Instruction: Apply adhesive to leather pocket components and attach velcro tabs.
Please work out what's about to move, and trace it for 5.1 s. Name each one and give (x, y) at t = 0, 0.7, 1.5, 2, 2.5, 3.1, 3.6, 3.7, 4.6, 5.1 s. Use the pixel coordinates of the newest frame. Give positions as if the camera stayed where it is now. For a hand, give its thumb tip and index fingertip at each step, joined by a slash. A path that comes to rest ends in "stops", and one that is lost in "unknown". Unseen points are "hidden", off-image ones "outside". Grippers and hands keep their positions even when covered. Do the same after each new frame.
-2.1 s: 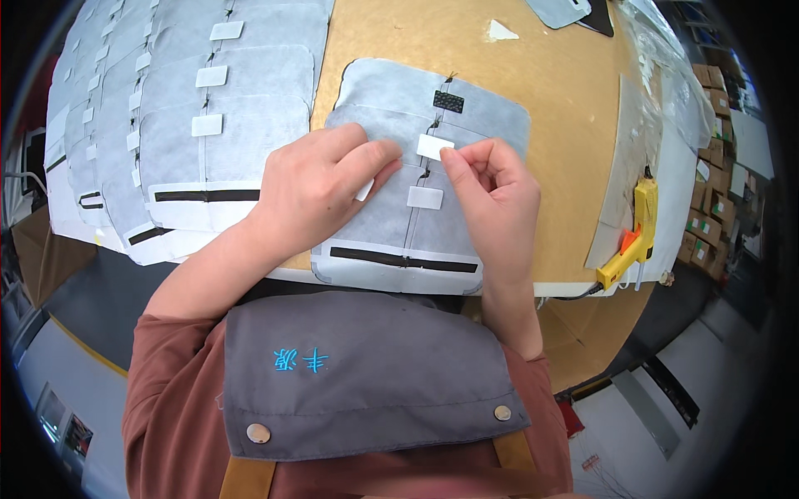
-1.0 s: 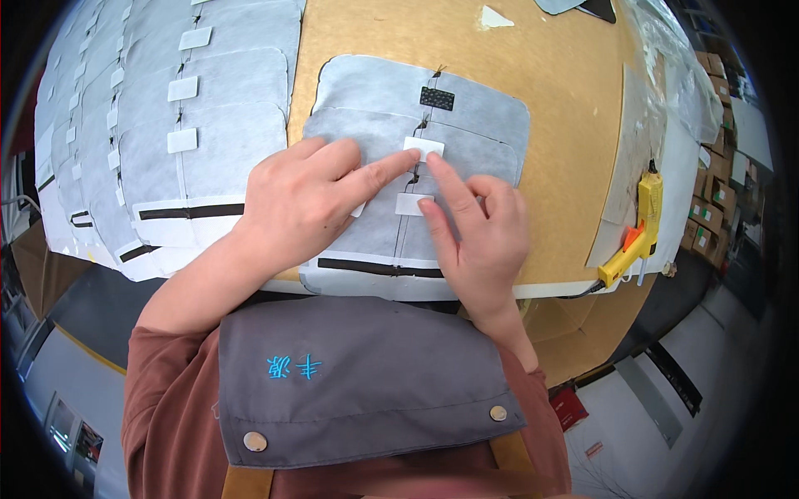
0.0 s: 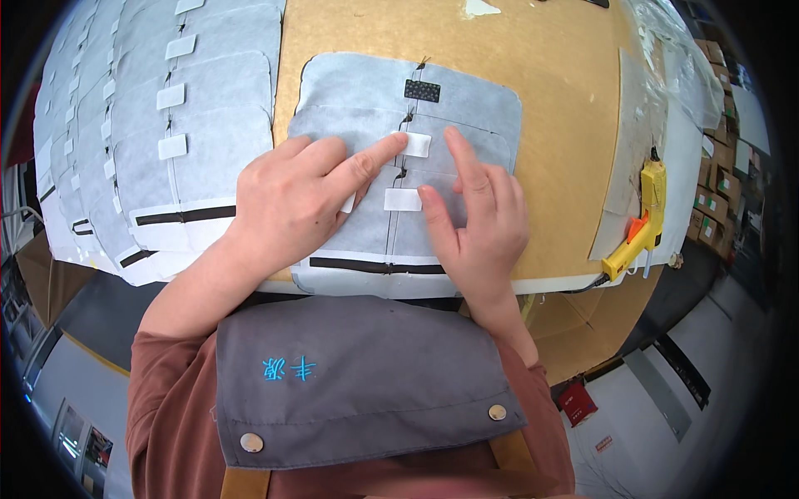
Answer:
yellow hot glue gun: (649, 212) (649, 212) (649, 212) (649, 212) (652, 207) (647, 209) (707, 265) (730, 313) (561, 189) (558, 188)
bunch of white velcro tabs: (348, 203) (286, 245) (228, 287) (270, 250) (321, 209) (360, 187) (349, 180) (335, 176) (323, 172) (323, 174)
left hand: (354, 169)/(402, 140) (283, 208)/(313, 181) (225, 257)/(241, 245) (286, 189)/(318, 163) (334, 190)/(368, 159) (376, 162)/(420, 142) (370, 153)/(411, 132) (356, 144)/(395, 122) (326, 137)/(354, 99) (326, 141)/(354, 101)
right hand: (420, 189)/(434, 143) (426, 177)/(425, 145) (367, 239)/(370, 198) (306, 335)/(275, 328) (642, 216)/(656, 217) (633, 224)/(627, 230) (675, 282)/(683, 274) (692, 313)/(705, 291) (542, 262)/(539, 193) (540, 261)/(541, 189)

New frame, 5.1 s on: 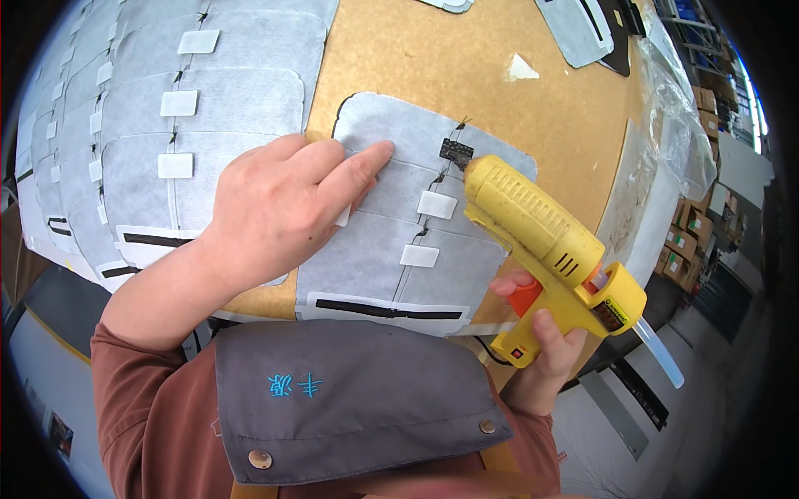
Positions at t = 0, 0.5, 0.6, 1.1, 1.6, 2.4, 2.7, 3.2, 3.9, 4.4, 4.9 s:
right hand: (532, 317)/(540, 251) (533, 317)/(539, 253) (530, 317)/(534, 254) (533, 306)/(539, 244) (545, 311)/(534, 262) (545, 312)/(540, 257) (535, 305)/(539, 246) (540, 316)/(526, 266) (541, 304)/(537, 250) (547, 312)/(541, 259) (537, 303)/(532, 247)

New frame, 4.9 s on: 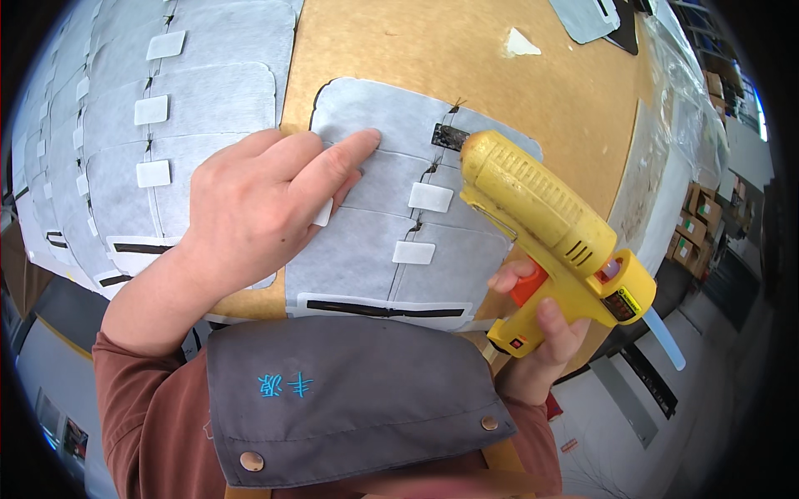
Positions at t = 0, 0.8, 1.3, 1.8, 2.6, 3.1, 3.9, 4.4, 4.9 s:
yellow hot glue gun: (556, 233) (548, 230) (544, 235) (548, 232) (565, 244) (565, 235) (542, 222) (542, 238) (550, 226)
right hand: (542, 301)/(538, 239) (539, 306)/(546, 239) (535, 312)/(542, 245) (543, 304)/(541, 242) (550, 311)/(550, 253) (551, 301)/(548, 246) (543, 299)/(542, 240) (532, 314)/(541, 249) (545, 302)/(542, 244)

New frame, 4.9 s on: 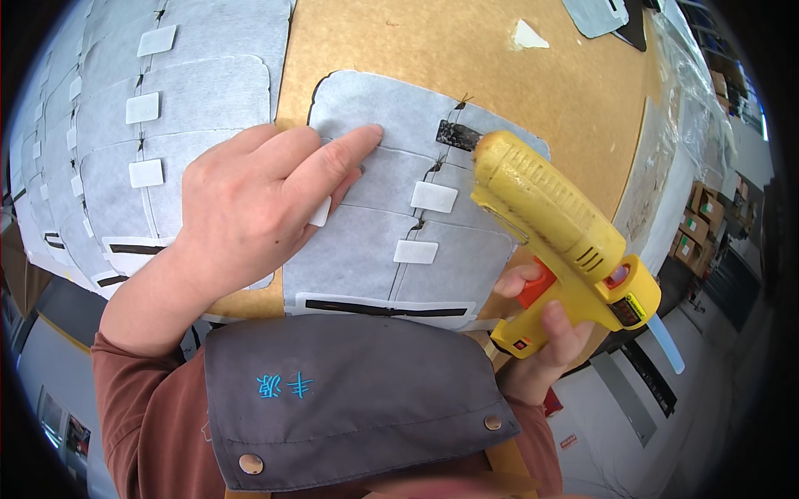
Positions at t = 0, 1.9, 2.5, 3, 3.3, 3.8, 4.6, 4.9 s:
yellow hot glue gun: (566, 236) (572, 252) (631, 272) (635, 267) (627, 265) stops
bunch of white velcro tabs: (320, 213) (309, 211) (293, 201) (290, 272) (320, 322) (390, 338) (382, 313) (377, 310)
left hand: (328, 169)/(374, 131) (321, 164)/(368, 131) (314, 162)/(362, 129) (236, 162)/(375, 204) (270, 220)/(406, 281) (416, 291)/(418, 331) (427, 326)/(411, 315) (421, 318)/(410, 313)
right hand: (551, 305)/(548, 243) (554, 313)/(556, 256) (602, 308)/(585, 264) (629, 277)/(619, 252) (617, 287)/(604, 290) (402, 325)/(425, 313) (446, 319)/(451, 312) (435, 321)/(447, 303)

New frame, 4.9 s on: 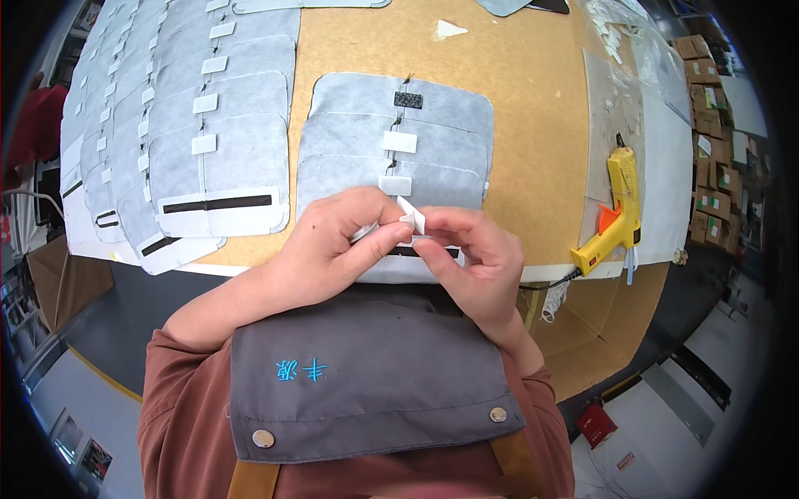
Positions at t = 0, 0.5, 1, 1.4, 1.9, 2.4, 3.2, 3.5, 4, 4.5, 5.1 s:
white velcro tab: (412, 213) (417, 126) (407, 100) stops
bunch of white velcro tabs: (366, 232) (330, 175) hidden hidden hidden hidden hidden (299, 83) hidden hidden hidden
left hand: (403, 236)/(395, 237) (346, 177)/(318, 186) (376, 114)/(369, 98) (374, 124)/(397, 103) (371, 129)/(401, 108) (365, 125)/(402, 100) (367, 109)/(389, 72) (337, 66)/(340, 49) (294, 31)/(317, 36) (326, 50)/(338, 61) (353, 99)/(307, 120)
right hand: (417, 240)/(422, 218) (431, 135)/(434, 137) (418, 100)/(429, 112) (432, 110)/(443, 106) (415, 159)/(423, 115) (411, 155)/(423, 107) (431, 140)/(441, 103) (402, 40)/(420, 11) (345, 84)/(362, 67) (324, 178)/(344, 168) (357, 200)/(362, 196)

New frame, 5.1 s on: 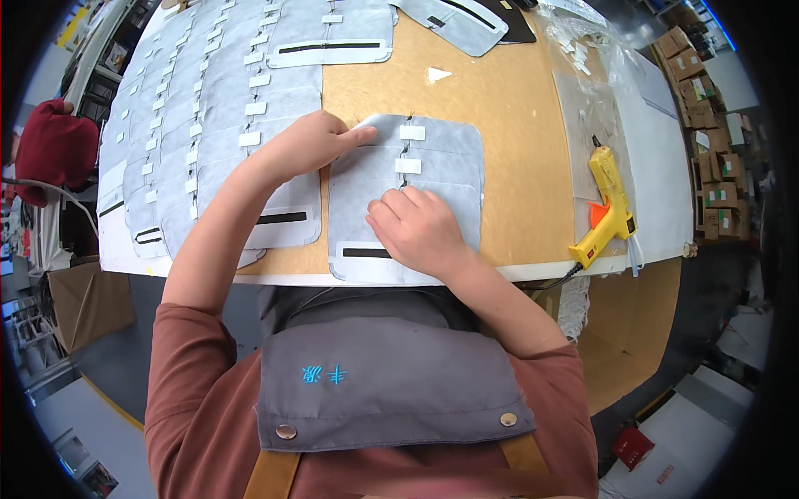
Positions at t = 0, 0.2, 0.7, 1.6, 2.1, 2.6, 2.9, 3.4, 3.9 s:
white velcro tab: (408, 166) (407, 164) (342, 65) (330, 60) stops
white velcro tab: (412, 132) (411, 130) (346, 39) (334, 40) stops
overlapping set of grey pocket panels: (406, 196) (403, 195) (338, 98) (332, 87) stops
single grey pocket panel: (454, 20) (454, 20) (454, 20) (453, 7) (463, 14) (345, 167) (361, 179) (376, 194) (376, 192)
black leather pocket panels: (512, 24) (512, 24) (512, 24) (512, 24) (512, 24) (512, 24) (512, 24) (480, 17) (481, 12)
left hand: (368, 137)/(332, 155) (361, 187)/(329, 199) (307, 93)/(286, 106) (323, 124)/(327, 159) (331, 152)/(344, 177) (278, 127)/(331, 149) (292, 163)/(313, 199) (320, 201)/(327, 221) (320, 201)/(328, 222)
right hand: (376, 219)/(380, 214) (376, 218)/(381, 213) (408, 200)/(415, 199) (408, 34)/(421, 18) (421, 5)/(431, 5) (426, 135)/(396, 135) (445, 103)/(420, 93) (499, 14)/(523, 14) (498, 8)/(516, 7)

